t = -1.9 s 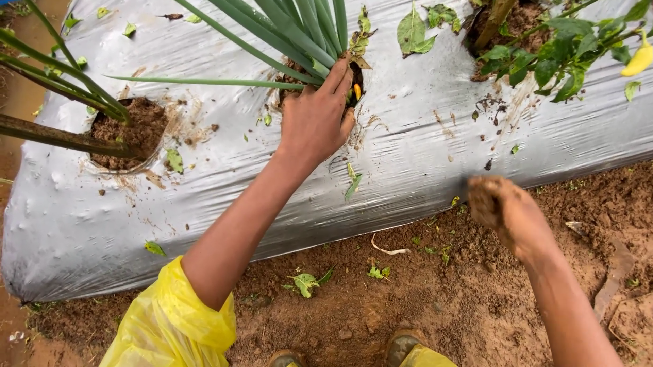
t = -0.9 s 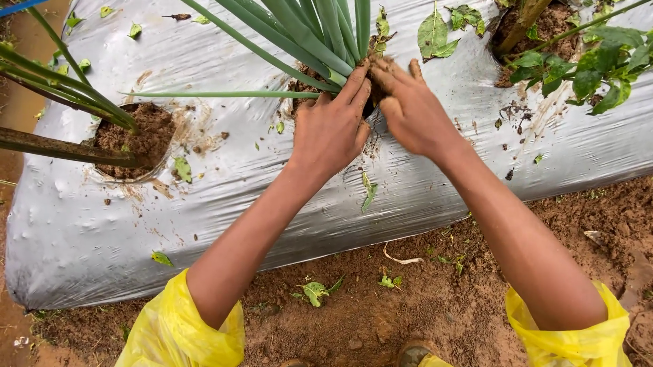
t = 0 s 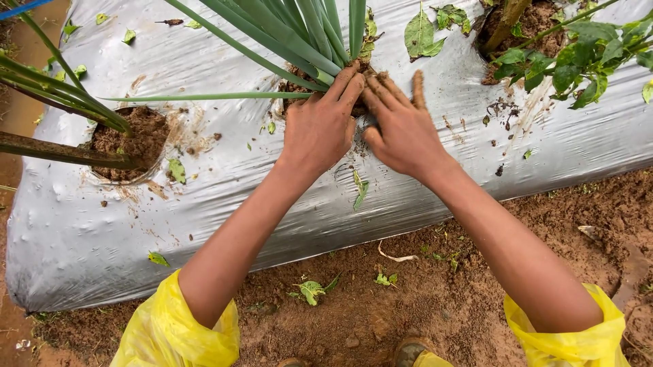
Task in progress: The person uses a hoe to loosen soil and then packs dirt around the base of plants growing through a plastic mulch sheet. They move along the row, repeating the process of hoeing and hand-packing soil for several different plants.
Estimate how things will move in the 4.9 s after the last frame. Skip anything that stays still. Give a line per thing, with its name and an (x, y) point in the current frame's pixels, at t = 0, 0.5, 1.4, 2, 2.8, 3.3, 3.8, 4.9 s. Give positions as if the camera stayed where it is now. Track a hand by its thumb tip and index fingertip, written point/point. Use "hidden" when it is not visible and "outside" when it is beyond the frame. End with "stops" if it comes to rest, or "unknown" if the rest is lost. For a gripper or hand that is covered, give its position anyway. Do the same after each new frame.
left hand: (348, 117)/(357, 77) (346, 115)/(357, 75) (356, 125)/(360, 76) (363, 135)/(375, 84) (309, 106)/(303, 83) (304, 113)/(298, 91) (293, 128)/(291, 106) (443, 211)/(455, 203)
right hand: (360, 124)/(360, 85) (362, 142)/(352, 111) (376, 86)/(372, 48) (371, 113)/(366, 90) (361, 141)/(360, 109) (339, 149)/(331, 111) (332, 142)/(325, 109) (617, 329)/(650, 323)

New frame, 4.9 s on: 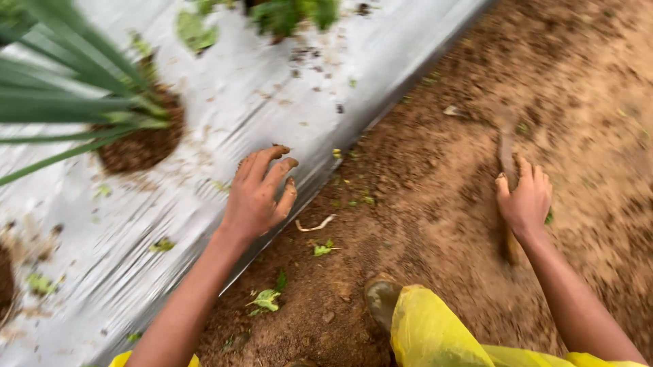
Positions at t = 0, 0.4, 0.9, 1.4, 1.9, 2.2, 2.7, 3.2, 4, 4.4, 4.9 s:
sickle-shaped hand hoe with wooden handle: (506, 165) (506, 165) (513, 161) (502, 158) (565, 226) outside outside outside outside outside outside
left hand: (290, 176)/(293, 164) (408, 150)/(420, 140) (449, 166)/(458, 154) (424, 152)/(431, 145) (426, 212)/(433, 209) (500, 272)/(476, 247) outside outside outside outside outside
right hand: (502, 178)/(520, 158) (506, 218)/(525, 212) (501, 230)/(528, 224) (484, 203)/(514, 197) (551, 264)/(547, 262) outside outside outside outside outside outside

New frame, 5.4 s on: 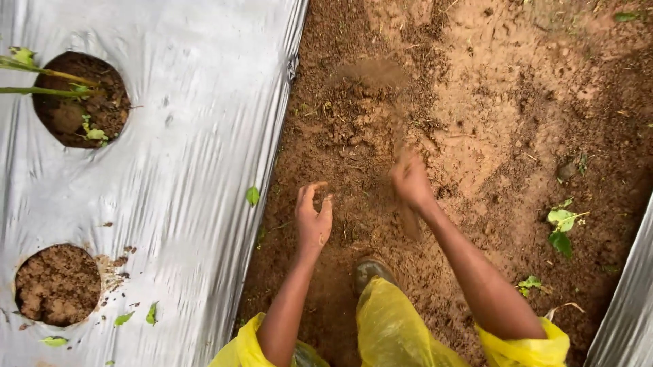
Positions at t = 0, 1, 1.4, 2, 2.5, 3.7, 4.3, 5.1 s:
sickle-shaped hand hoe with wooden handle: (400, 127) (414, 143) (373, 153) (395, 132) (446, 114) (387, 117) (466, 122) (442, 136)
left hand: (326, 205)/(327, 187) (324, 209)/(325, 193) (319, 212)/(321, 196) (317, 209)/(317, 196) (311, 210)/(312, 198) (323, 213)/(324, 200) (328, 213)/(330, 201) (330, 217)/(328, 197)
right hand: (398, 163)/(387, 166) (415, 204)/(424, 183) (373, 202)/(375, 191) (379, 190)/(379, 177) (440, 180)/(439, 168) (378, 161)/(380, 155) (429, 174)/(434, 163) (439, 197)/(445, 186)

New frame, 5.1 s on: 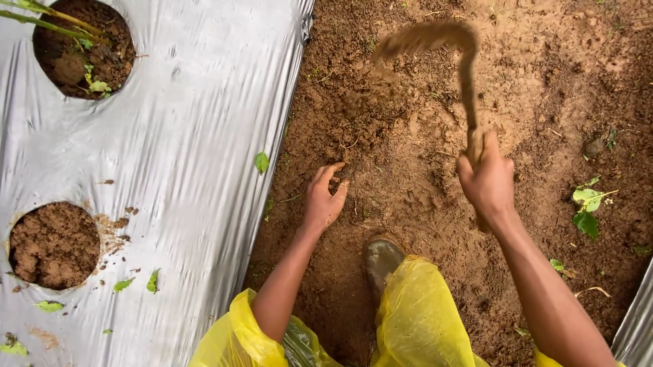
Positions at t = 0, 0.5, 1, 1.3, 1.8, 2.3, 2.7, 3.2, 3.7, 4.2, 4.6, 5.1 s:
sickle-shaped hand hoe with wooden handle: (468, 97) (417, 158) (477, 131) (466, 121) stops
large heap of crumbly soil: hidden (365, 137) (365, 137) (365, 137) (352, 127) (357, 140) (363, 164) (314, 157) (206, 118) (28, 86) (63, 81) (56, 60)
left hand: (344, 186)/(343, 165) (347, 191)/(346, 170) (340, 185)/(339, 168) (340, 180)/(335, 158) (347, 138)/(332, 118) (343, 141)/(344, 122) (349, 164)/(353, 147) (286, 156)/(290, 139) (156, 127)/(167, 100) outside (40, 86)/(7, 63) (64, 104)/(64, 96)
right hand: (464, 162)/(471, 150) (425, 212)/(435, 191) (448, 180)/(460, 180) (436, 140)/(451, 121) (371, 126)/(363, 107) (358, 127)/(357, 118) (371, 144)/(365, 131) (336, 136)/(321, 123) (217, 73)/(226, 74) (38, 95)/outside (106, 117)/(36, 102) (106, 131)/(57, 94)

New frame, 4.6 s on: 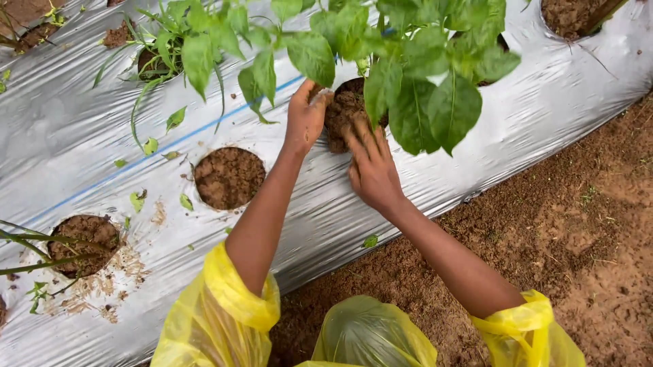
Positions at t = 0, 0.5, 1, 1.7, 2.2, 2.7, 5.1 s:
left hand: (323, 94)/(323, 72) (327, 116)/(330, 111) (325, 118)/(328, 106) (340, 118)/(354, 88) (331, 113)/(341, 84) (361, 149)/(367, 117) (369, 163)/(358, 147)
right hand: (353, 155)/(341, 127) (333, 150)/(336, 115) (315, 141)/(334, 110) (348, 152)/(355, 120) (329, 153)/(341, 120) (450, 161)/(445, 144) (404, 271)/(452, 249)

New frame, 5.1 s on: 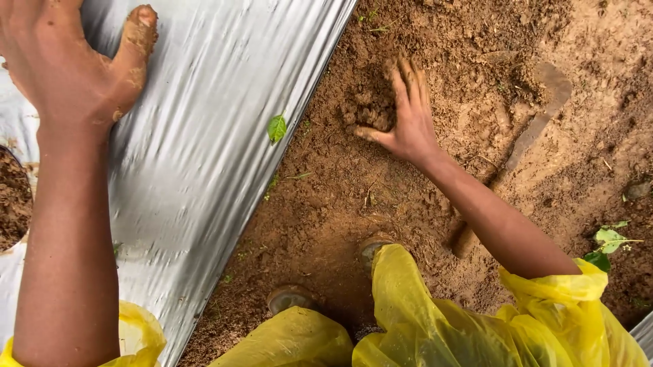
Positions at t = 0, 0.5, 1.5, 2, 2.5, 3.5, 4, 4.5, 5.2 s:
sickle-shaped hand hoe with wooden handle: (522, 145) (522, 145) (522, 145) (522, 145) (522, 145) (522, 145) (522, 145) (500, 150) (518, 148)
handful of brown soil: (373, 102) (357, 116) outside outside outside outside outside stops
left hand: (143, 6)/outside (146, 2)/outside (137, 9)/outside (116, 8)/outside (120, 20)/outside (92, 2)/outside (116, 3)/outside outside outside
right hand: (354, 135)/(395, 64) (350, 136)/(344, 104) outside outside outside outside (360, 42)/outside (478, 198)/(518, 178) (629, 140)/(601, 158)

